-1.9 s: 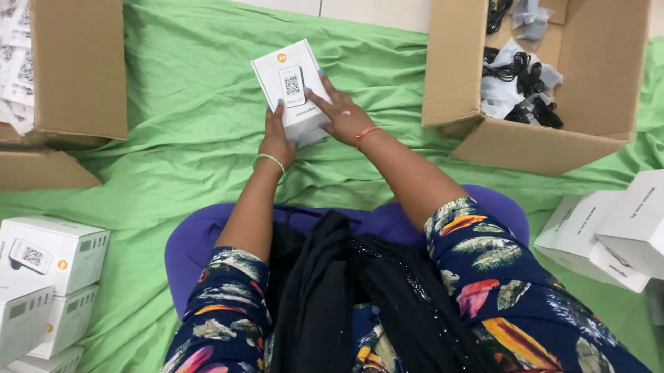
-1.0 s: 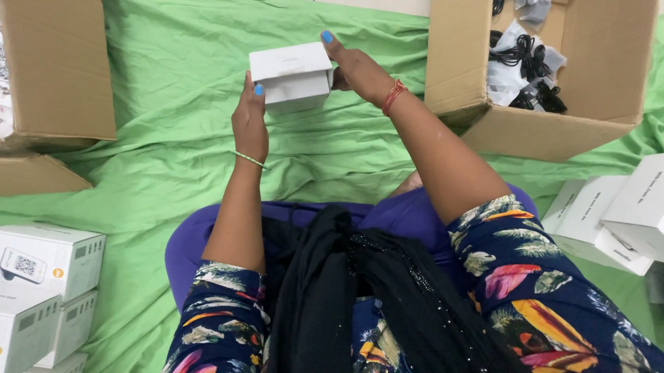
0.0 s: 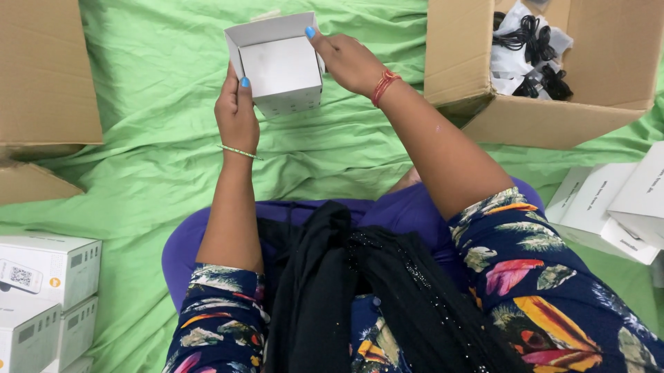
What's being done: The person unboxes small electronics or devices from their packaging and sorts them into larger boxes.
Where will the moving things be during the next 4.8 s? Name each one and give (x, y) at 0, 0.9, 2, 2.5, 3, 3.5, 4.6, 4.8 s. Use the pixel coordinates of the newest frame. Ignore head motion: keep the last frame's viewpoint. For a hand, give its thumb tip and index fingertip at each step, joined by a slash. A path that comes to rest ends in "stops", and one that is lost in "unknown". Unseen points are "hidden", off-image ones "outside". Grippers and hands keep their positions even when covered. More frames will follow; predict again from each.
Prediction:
white JioVoiceBox carton: (278, 66) (282, 76) (642, 36) outside (627, 226) stops
white JioVoiceBox carton: (25, 335) (25, 335) (25, 335) (25, 335) (25, 335) (25, 335) (251, 93) (299, 91)
left hand: (245, 82)/(235, 56) (270, 94)/(251, 54) (552, 61)/outside outside (310, 68)/(290, 30) (25, 277)/outside (216, 114)/(201, 100) (255, 100)/(246, 85)
right hand: (310, 31)/(326, 65) (311, 116)/(293, 52) outside outside (319, 84)/(300, 44) (75, 264)/(44, 246) (281, 101)/(291, 78) (338, 83)/(337, 70)

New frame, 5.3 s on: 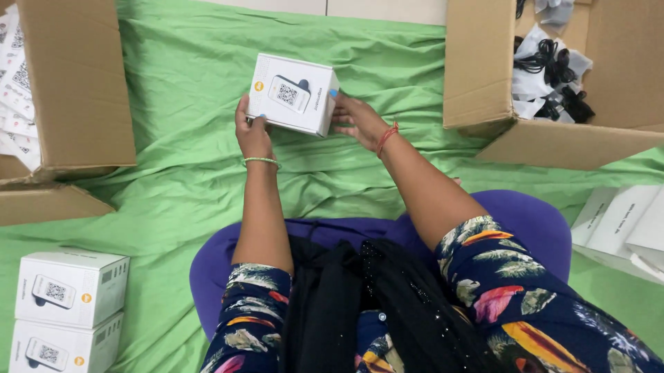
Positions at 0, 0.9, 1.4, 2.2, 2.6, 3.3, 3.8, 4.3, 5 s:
white JioVoiceBox carton: (293, 95) (309, 95) (304, 99) (308, 93) (310, 93) (308, 94) (310, 95) (312, 101) (382, 110)
left hand: (264, 116)/(246, 95) (315, 131)/(294, 90) (308, 121)/(303, 98) (307, 113)/(296, 88) (312, 112)/(295, 87) (315, 114)/(297, 92) (305, 110)/(295, 92) (310, 113)/(297, 92) (344, 81)/(331, 67)
right hand: (332, 103)/(332, 104) (345, 86)/(341, 83) (325, 144)/(321, 123) (349, 132)/(332, 125) (344, 125)/(335, 121) (287, 113)/(284, 89) (300, 115)/(298, 98) (334, 122)/(328, 113) (360, 77)/(358, 64)

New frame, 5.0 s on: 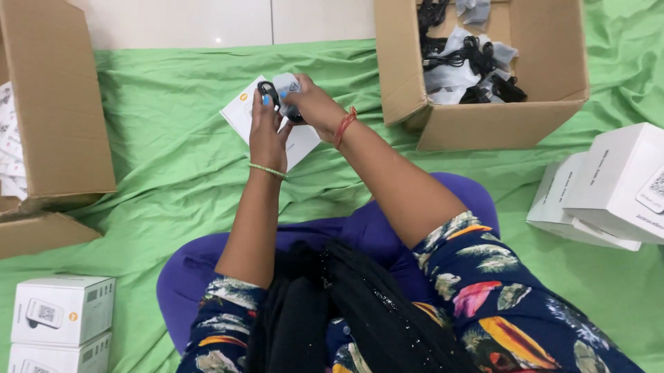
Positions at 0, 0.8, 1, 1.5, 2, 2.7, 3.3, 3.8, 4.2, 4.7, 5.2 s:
white JioVoiceBox carton: (265, 122) (265, 122) (237, 150) (228, 159) (194, 169) (197, 162) (201, 160) (203, 163) (214, 165) (218, 143) (257, 143)
left hand: (268, 103)/(260, 90) (265, 109)/(244, 86) (257, 173)/(219, 146) (252, 166)/(215, 158) (217, 162)/(210, 141) (216, 157)/(212, 139) (220, 158)/(201, 134) (225, 153)/(223, 140) (207, 151)/(223, 148) (241, 161)/(223, 151) (281, 118)/(251, 88)
right hand: (282, 97)/(282, 85) (297, 42)/(321, 9) (263, 167)/(242, 124) (268, 163)/(265, 110) (261, 117)/(259, 116) (259, 109)/(258, 121) (267, 122)/(262, 122) (264, 170)/(239, 118) (256, 114)/(254, 121) (262, 149)/(264, 115) (330, 76)/(347, 32)

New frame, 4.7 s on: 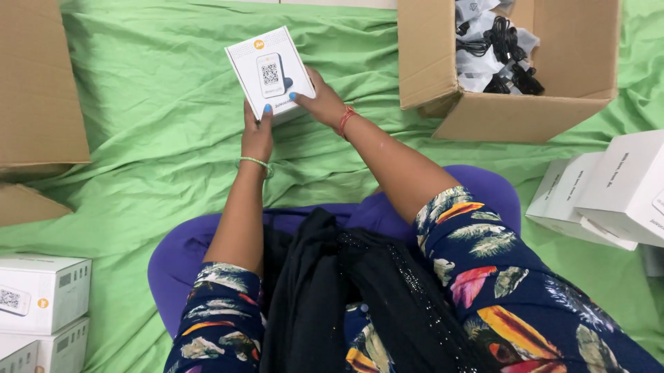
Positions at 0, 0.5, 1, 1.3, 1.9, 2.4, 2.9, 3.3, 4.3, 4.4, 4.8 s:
white JioVoiceBox carton: (271, 76) outside outside (582, 256) stops
white JioVoiceBox carton: (37, 293) (37, 293) (37, 293) (37, 293) (37, 293) (35, 249) (59, 245) (54, 253) (59, 234) (63, 237) (28, 214)
left hand: (268, 109)/(246, 97) (358, 50)/(327, 11) outside (643, 138)/(632, 96) (212, 120)/(198, 102) (75, 264)/(50, 264) (79, 289)/(66, 308) (88, 268)/(73, 283) (82, 265)/(54, 291) (77, 263)/(56, 285) (65, 252)/(49, 265)
right hand: (292, 99)/(297, 62) (428, 4)/outside outside outside (228, 144)/(193, 115) (102, 244)/(79, 227) (97, 244)/(111, 229) (93, 261)/(117, 235) (120, 243)/(115, 214) (128, 237)/(120, 214) (100, 202)/(104, 187)

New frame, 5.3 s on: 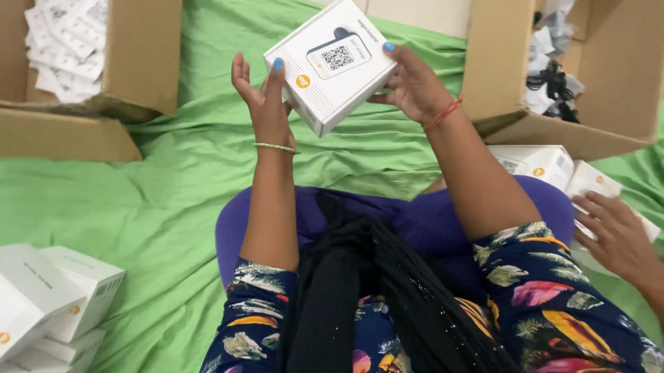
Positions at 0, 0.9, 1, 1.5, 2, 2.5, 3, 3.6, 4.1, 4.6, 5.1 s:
white JioVoiceBox carton: (332, 65) (354, 74) (358, 74) (358, 81) (354, 83) (364, 72) (354, 71) (352, 69) (350, 69) (351, 75) (388, 84)
left hand: (279, 69)/(251, 51) (332, 103)/(330, 69) (339, 114)/(330, 68) (329, 92)/(328, 67) (333, 88)/(326, 67) (348, 100)/(328, 63) (339, 92)/(326, 68) (340, 93)/(325, 65) (341, 93)/(325, 68) (330, 91)/(327, 68) (305, 132)/(327, 94)
right hand: (393, 48)/(374, 49) (377, 80)/(376, 104) (390, 66)/(381, 75) (350, 109)/(345, 95) (359, 130)/(336, 118) (381, 105)/(362, 93) (326, 92)/(319, 72) (309, 92)/(309, 68) (307, 93)/(306, 70) (330, 94)/(326, 73) (415, 132)/(395, 92)

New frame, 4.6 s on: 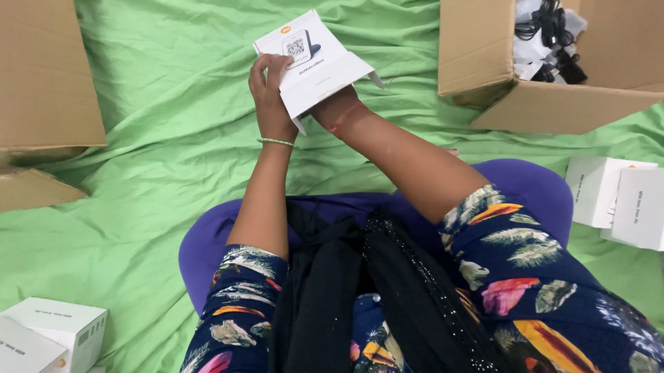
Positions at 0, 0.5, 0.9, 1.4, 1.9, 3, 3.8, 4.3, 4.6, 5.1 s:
white JioVoiceBox carton: (309, 62) (342, 65) (342, 65) (342, 65) (313, 88) (314, 74) (309, 67) stops
black cable and wrapped adapter: hidden (374, 79) (377, 12) outside hidden hidden hidden hidden hidden hidden
left hand: (297, 83)/(289, 59) (283, 128)/(298, 86) (363, 10)/outside outside (303, 134)/(273, 103) (278, 100)/(268, 77) (283, 100)/(260, 76) (283, 96)/(263, 72) (283, 98)/(262, 73) (298, 105)/(254, 58)
right hand: (300, 86)/(294, 65) (380, 113)/(352, 73) (369, 20)/outside outside (336, 129)/(317, 80) (342, 48)/(341, 82) (338, 57)/(352, 69) (340, 44)/(348, 70) (339, 52)/(352, 70) (345, 91)/(316, 37)

